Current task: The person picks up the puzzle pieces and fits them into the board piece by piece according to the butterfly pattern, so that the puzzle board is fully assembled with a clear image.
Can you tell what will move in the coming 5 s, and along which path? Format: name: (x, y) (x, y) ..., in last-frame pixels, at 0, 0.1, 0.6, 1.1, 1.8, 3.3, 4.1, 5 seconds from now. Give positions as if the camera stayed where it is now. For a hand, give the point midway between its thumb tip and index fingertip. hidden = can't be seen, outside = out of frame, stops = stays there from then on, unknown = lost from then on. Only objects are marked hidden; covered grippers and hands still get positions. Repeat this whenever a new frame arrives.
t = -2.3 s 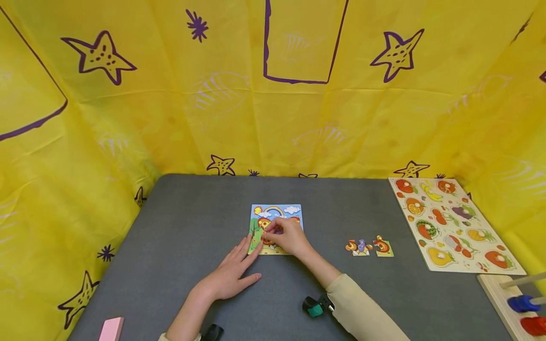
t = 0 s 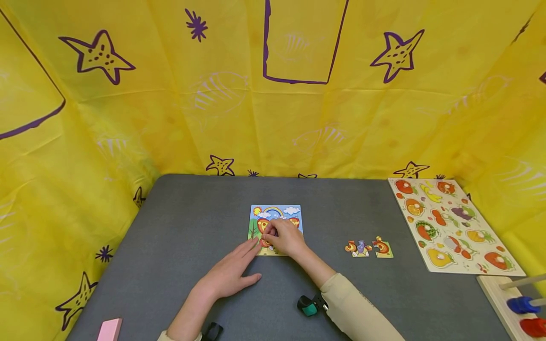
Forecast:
purple butterfly body puzzle piece: (358, 248) (358, 248) (358, 248) (359, 248) (359, 248) (314, 246) (275, 242) (274, 242)
right hand: (260, 238) (260, 237) (282, 232) (330, 242) (361, 250) (317, 242) (277, 237) (276, 240)

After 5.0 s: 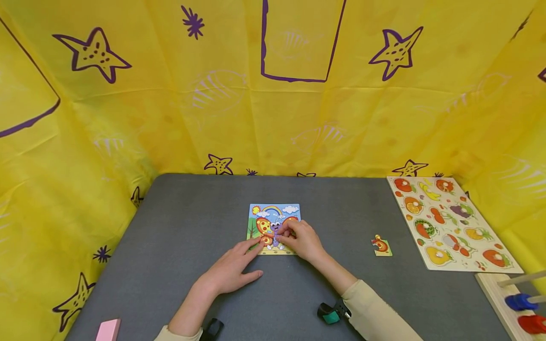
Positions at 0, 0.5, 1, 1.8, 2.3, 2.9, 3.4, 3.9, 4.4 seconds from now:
orange wing corner puzzle piece: (381, 246) (381, 246) (381, 246) (382, 246) (382, 245) (381, 246) (346, 240) (312, 240) (292, 239)
left hand: (260, 260) (261, 258) (272, 257) stops
right hand: (275, 239) (275, 243) (275, 245) (349, 241) (379, 245) (379, 244) (347, 236) (314, 237) (294, 237)

